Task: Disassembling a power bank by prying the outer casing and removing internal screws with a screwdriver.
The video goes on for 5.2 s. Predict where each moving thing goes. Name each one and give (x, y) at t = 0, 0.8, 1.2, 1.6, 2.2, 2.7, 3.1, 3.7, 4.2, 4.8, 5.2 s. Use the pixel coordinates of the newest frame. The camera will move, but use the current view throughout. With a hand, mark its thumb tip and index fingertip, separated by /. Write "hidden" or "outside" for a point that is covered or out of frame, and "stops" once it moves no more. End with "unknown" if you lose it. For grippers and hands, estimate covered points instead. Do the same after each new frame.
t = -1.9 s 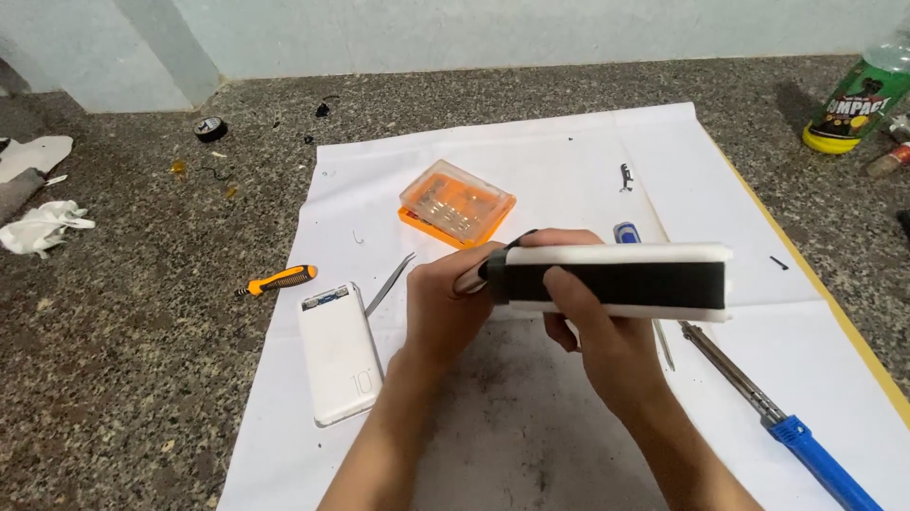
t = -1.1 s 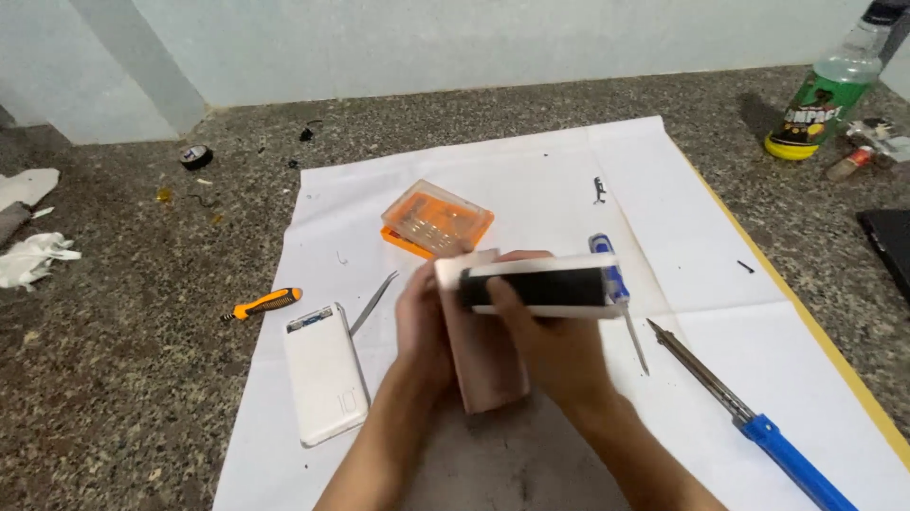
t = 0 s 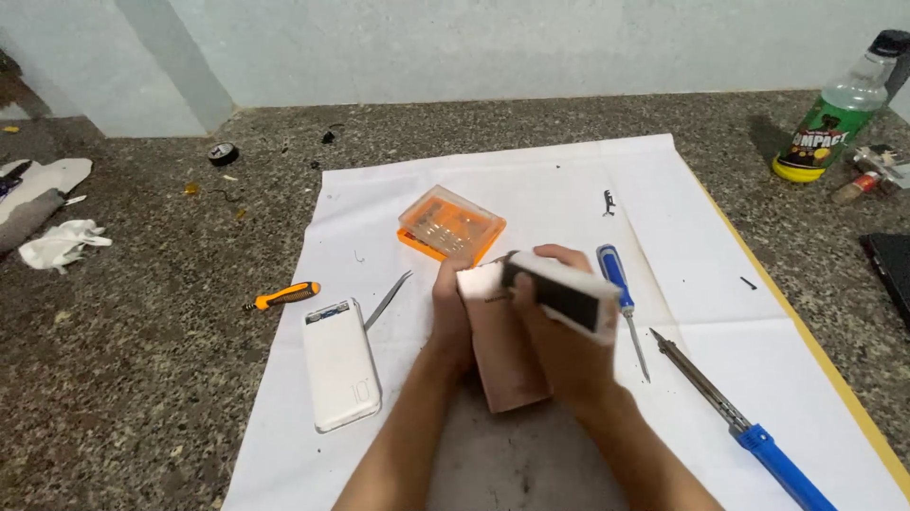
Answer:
rose-gold power bank: (503, 338) (502, 336) (502, 337) (493, 331) (476, 306) (413, 300) (426, 307) (513, 357) (505, 350) (513, 352) (512, 351)
white and black cleaning brush tool: (560, 295) (569, 284) (572, 279) (557, 288) (515, 325) (511, 318) (465, 286) stops
left hand: (481, 254)/(494, 260) (484, 253)/(489, 253) (484, 252)/(513, 247) (460, 260)/(510, 247) (455, 260)/(501, 248) (361, 248)/(397, 220) (364, 255)/(407, 224) (494, 283)/(565, 281) (477, 285)/(550, 269) (512, 286)/(573, 272) (512, 282)/(559, 272)
right hand: (514, 277)/(528, 259) (533, 272)/(540, 255) (539, 268)/(538, 260) (504, 285)/(504, 278) (454, 323)/(468, 305) (518, 341)/(481, 258) (525, 299)/(502, 281) (596, 289)/(594, 283) (595, 293)/(597, 289) (563, 277)/(568, 283) (542, 267)/(528, 289)

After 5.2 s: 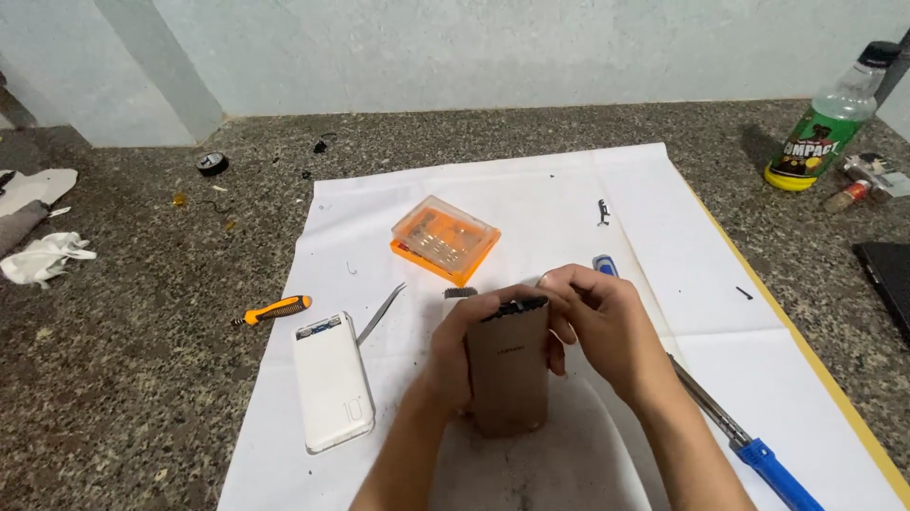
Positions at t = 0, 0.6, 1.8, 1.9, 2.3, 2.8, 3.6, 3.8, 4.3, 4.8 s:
left hand: (508, 297)/(556, 286) (506, 316)/(576, 337) (481, 274)/(555, 330) (484, 274)/(555, 330) (483, 275)/(554, 327) (483, 275)/(558, 327) (493, 278)/(561, 328) (508, 286)/(546, 336) (503, 285)/(546, 335) (500, 277)/(553, 328)
right hand: (538, 281)/(525, 303) (552, 293)/(548, 320) (547, 307)/(549, 321) (549, 307)/(549, 319) (550, 304)/(542, 319) (551, 307)/(547, 327) (559, 312)/(555, 336) (564, 308)/(561, 340) (560, 307)/(563, 334) (565, 302)/(561, 314)

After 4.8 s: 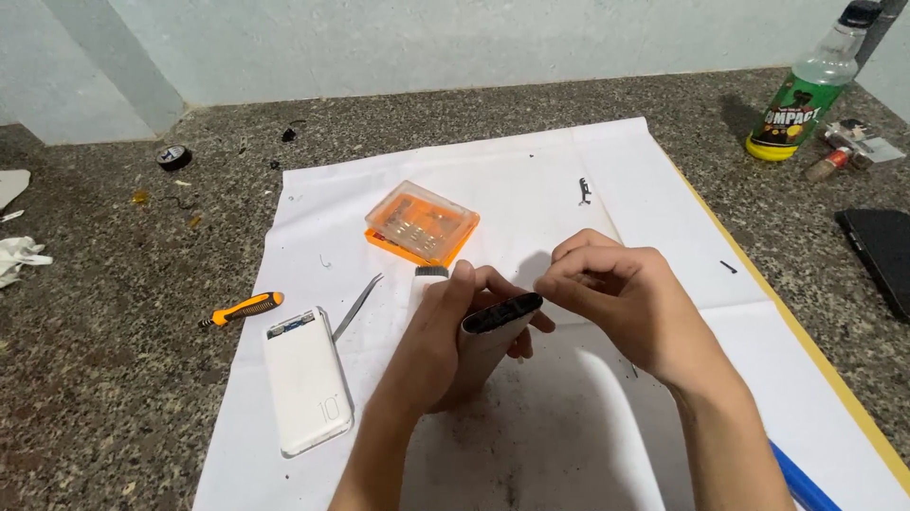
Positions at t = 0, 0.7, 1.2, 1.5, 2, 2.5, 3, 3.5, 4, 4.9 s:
rose-gold power bank: (483, 348) (486, 348) (487, 347) (487, 349) (487, 347) (474, 344) (478, 344) (477, 344) (476, 343) (437, 325)
left hand: (468, 260)/(529, 312) (473, 261)/(534, 315) (480, 263)/(537, 314) (476, 264)/(537, 316) (479, 264)/(538, 313) (456, 253)/(519, 302) (462, 256)/(518, 307) (460, 254)/(516, 305) (463, 254)/(517, 306) (387, 234)/(463, 262)
right hand: (542, 284)/(539, 297) (538, 286)/(539, 306) (537, 289)/(540, 307) (538, 286)/(536, 309) (542, 279)/(543, 306) (586, 308)/(587, 317) (578, 335)/(578, 351) (559, 302)/(559, 324) (543, 344)/(536, 346) (518, 312)/(511, 302)

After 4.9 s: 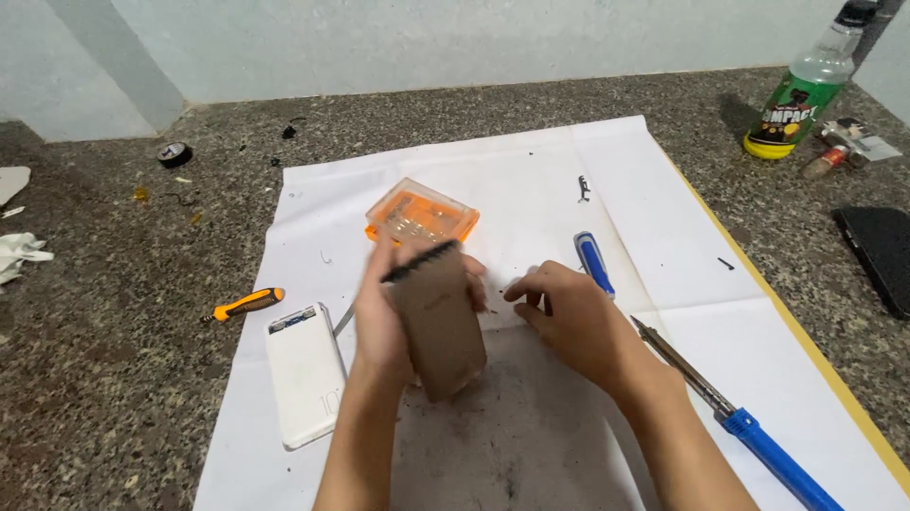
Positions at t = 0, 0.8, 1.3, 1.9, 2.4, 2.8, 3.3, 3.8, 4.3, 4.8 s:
rose-gold power bank: (437, 319) (463, 338) (476, 343) (486, 348) (483, 345) (485, 346) (478, 319) (515, 332) (508, 322) (506, 322)
left hand: (387, 229)/(462, 257) (423, 238)/(508, 282) (440, 246)/(509, 298) (461, 253)/(532, 309) (459, 253)/(529, 304) (460, 252)/(527, 303) (450, 262)/(514, 289) (494, 276)/(541, 312) (483, 265)/(536, 296) (481, 265)/(532, 297)
right hand: (516, 308)/(509, 298) (504, 286)/(498, 298) (512, 275)/(494, 277) (517, 287)/(518, 296) (517, 283)/(508, 285) (520, 281)/(507, 294) (533, 273)/(530, 293) (541, 276)/(543, 302) (543, 273)/(540, 299) (542, 281)/(545, 301)

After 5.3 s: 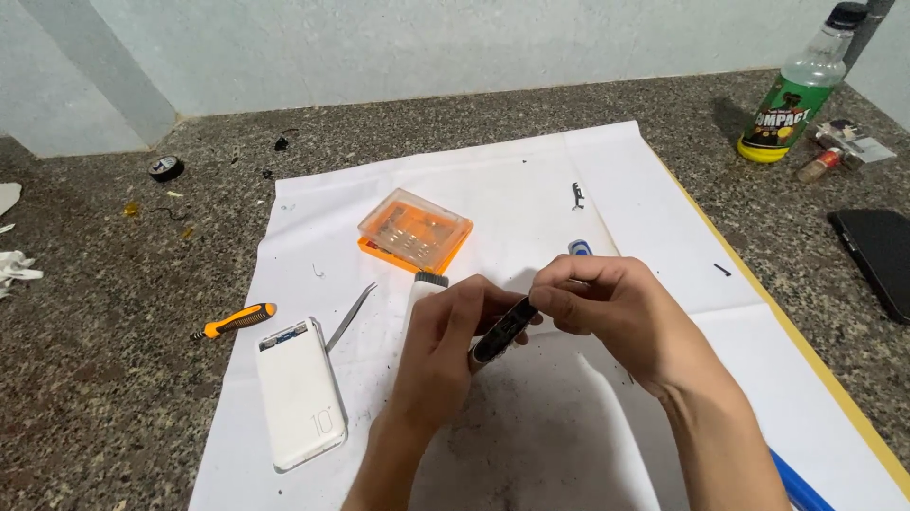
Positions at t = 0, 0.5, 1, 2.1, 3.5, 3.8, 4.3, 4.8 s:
rose-gold power bank: (499, 336) (499, 337) (502, 336) (501, 334) (527, 288) (530, 313) (505, 318) (507, 320)
left hand: (475, 280)/(529, 312) (477, 280)/(529, 314) (476, 280)/(529, 311) (474, 281)/(523, 313) (464, 278)/(463, 274) (571, 344)/(529, 278) (531, 310)/(516, 282) (531, 314)/(513, 279)
right hand: (532, 294)/(531, 312) (531, 293)/(533, 314) (535, 301)/(523, 306) (544, 278)/(519, 299) (611, 272)/(617, 270) (572, 275)/(569, 296) (558, 267)/(560, 286) (552, 253)/(547, 270)

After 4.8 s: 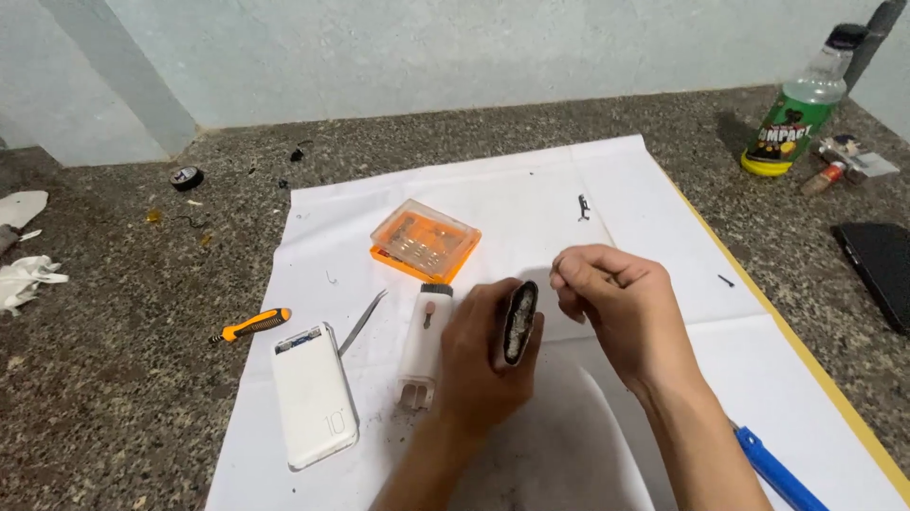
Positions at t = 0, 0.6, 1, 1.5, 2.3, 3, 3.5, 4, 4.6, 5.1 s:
left hand: (539, 320)/(522, 287) (526, 322)/(518, 285) (536, 332)/(531, 293) (518, 336)/(516, 279) (522, 336)/(521, 279) stops
right hand: (560, 262)/(555, 279) (539, 278)/(539, 257) (539, 278)/(536, 291) (552, 273)/(544, 269) (542, 281)/(538, 279) (544, 282)/(536, 286) (547, 285)/(538, 287) (538, 293)/(540, 289) stops

